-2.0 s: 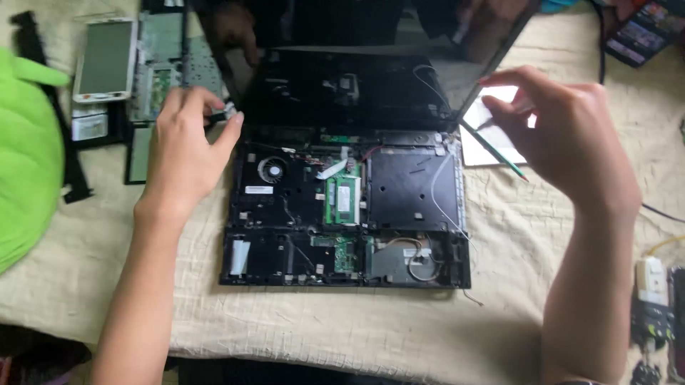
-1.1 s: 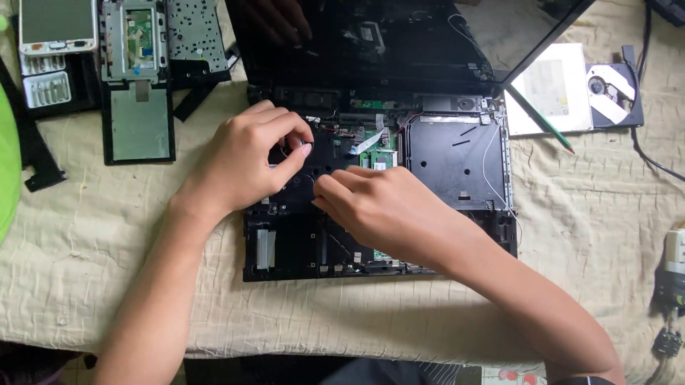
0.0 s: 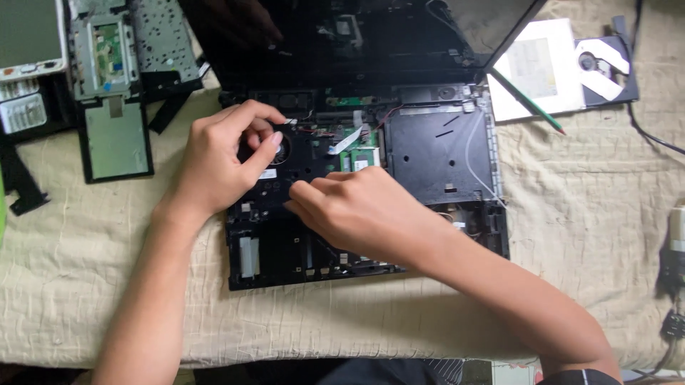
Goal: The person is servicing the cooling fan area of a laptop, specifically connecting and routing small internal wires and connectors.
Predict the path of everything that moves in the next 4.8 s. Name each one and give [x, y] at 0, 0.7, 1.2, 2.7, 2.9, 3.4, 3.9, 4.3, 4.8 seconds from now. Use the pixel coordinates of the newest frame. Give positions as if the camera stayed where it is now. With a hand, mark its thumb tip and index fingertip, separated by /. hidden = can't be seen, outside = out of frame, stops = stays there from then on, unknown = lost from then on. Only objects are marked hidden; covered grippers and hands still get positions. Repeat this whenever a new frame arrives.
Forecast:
left hand: [276, 136]/[280, 127] [259, 129]/[263, 120] [247, 121]/[255, 113] [251, 123]/[257, 116] stops
right hand: [290, 205]/[318, 211] [288, 199]/[273, 199] [290, 210]/[255, 198] [296, 209]/[247, 210] [295, 219]/[270, 208] [293, 205]/[272, 207] [302, 220]/[268, 217] [301, 211]/[259, 205] [320, 205]/[293, 202]

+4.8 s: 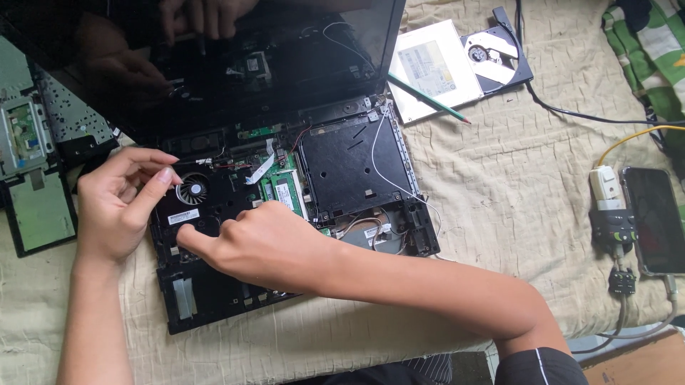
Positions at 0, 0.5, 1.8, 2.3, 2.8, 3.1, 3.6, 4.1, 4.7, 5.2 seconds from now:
left hand: [169, 171]/[175, 163] [168, 170]/[173, 163] [168, 171]/[176, 163] [179, 172]/[183, 163] [176, 170]/[179, 163] [179, 174]/[179, 165] [182, 175]/[181, 170] [145, 162]/[168, 157] [144, 163]/[170, 155] [140, 163]/[161, 154]
right hand: [243, 233]/[209, 236] [213, 240]/[196, 236] [202, 234]/[185, 236] [221, 254]/[189, 243] [235, 248]/[206, 240] [225, 229]/[206, 226] [177, 223]/[162, 205] [179, 222]/[165, 210] [157, 231]/[141, 214] [174, 231]/[149, 231]

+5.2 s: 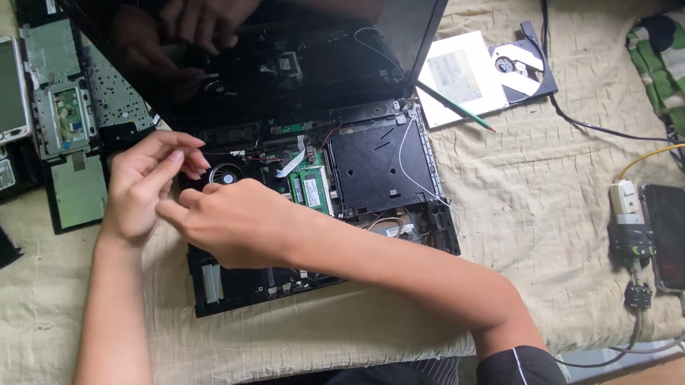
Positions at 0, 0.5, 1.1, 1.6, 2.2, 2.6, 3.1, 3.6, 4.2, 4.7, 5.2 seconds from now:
left hand: [182, 153]/[201, 145] [186, 155]/[203, 148] stops
right hand: [208, 220]/[186, 217] [228, 225]/[180, 222] [185, 223]/[210, 211] [208, 215]/[179, 204] [190, 222]/[182, 201] [204, 218]/[201, 209] [218, 212]/[213, 214] [213, 216]/[204, 218] [210, 217]/[205, 220] [220, 223]/[200, 221] [208, 227]/[184, 216]

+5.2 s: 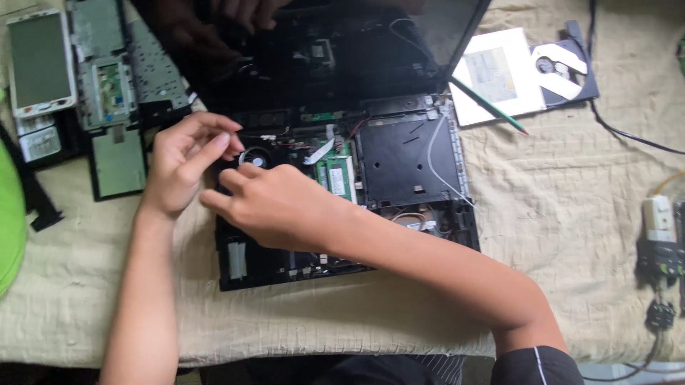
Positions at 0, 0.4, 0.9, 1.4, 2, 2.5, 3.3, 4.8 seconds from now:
right hand: [237, 205]/[216, 193] [236, 205]/[215, 193] [236, 208]/[215, 199] [225, 209]/[220, 198] [235, 227]/[185, 230] [229, 224]/[193, 223] [237, 210]/[198, 214] [238, 224]/[224, 224]

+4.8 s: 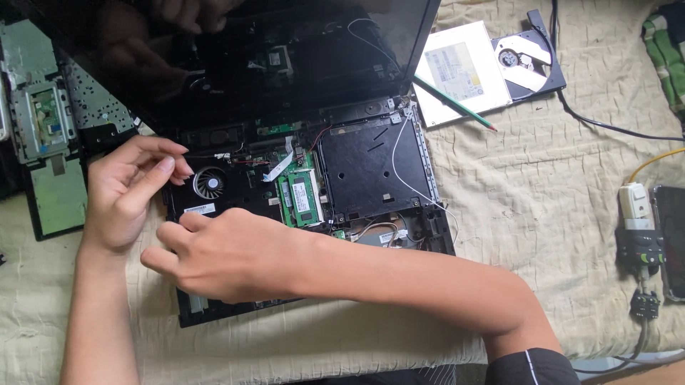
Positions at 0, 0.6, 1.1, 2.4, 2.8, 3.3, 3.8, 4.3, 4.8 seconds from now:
left hand: [171, 160]/[183, 153] [167, 156]/[182, 153] [158, 162]/[186, 152] [177, 169]/[190, 152] [197, 231]/[227, 214] [248, 249]/[247, 224] [243, 240]/[247, 239] [221, 249]/[238, 253] [218, 244]/[221, 249]
right hand: [192, 254]/[174, 256] [194, 260]/[171, 260] [170, 253]/[198, 238] [257, 211]/[252, 234] [235, 230]/[223, 222] [233, 227]/[228, 225] [230, 242]/[234, 245] [236, 254]/[235, 269] [241, 242]/[246, 276]

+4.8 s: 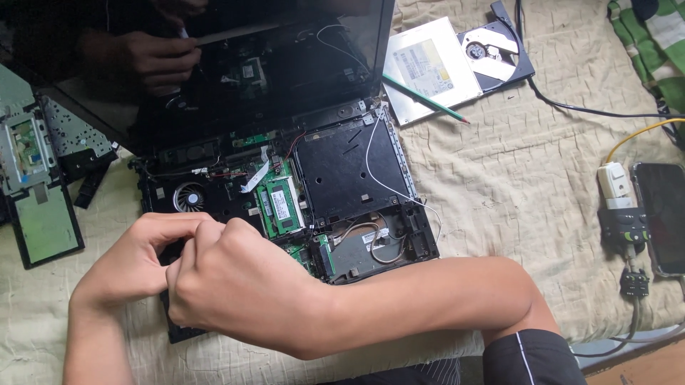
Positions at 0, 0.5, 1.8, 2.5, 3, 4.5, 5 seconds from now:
left hand: [198, 259]/[200, 264] [220, 273]/[228, 253] [225, 253]/[185, 259] [187, 251]/[198, 266] [203, 238]/[180, 260] [217, 254]/[228, 258] [190, 257]/[176, 271]
right hand: [216, 256]/[223, 289] [224, 263]/[234, 296] [216, 238]/[234, 270] [211, 257]/[220, 279] [212, 246]/[217, 265] [231, 264]/[230, 295] [207, 256]/[221, 286]

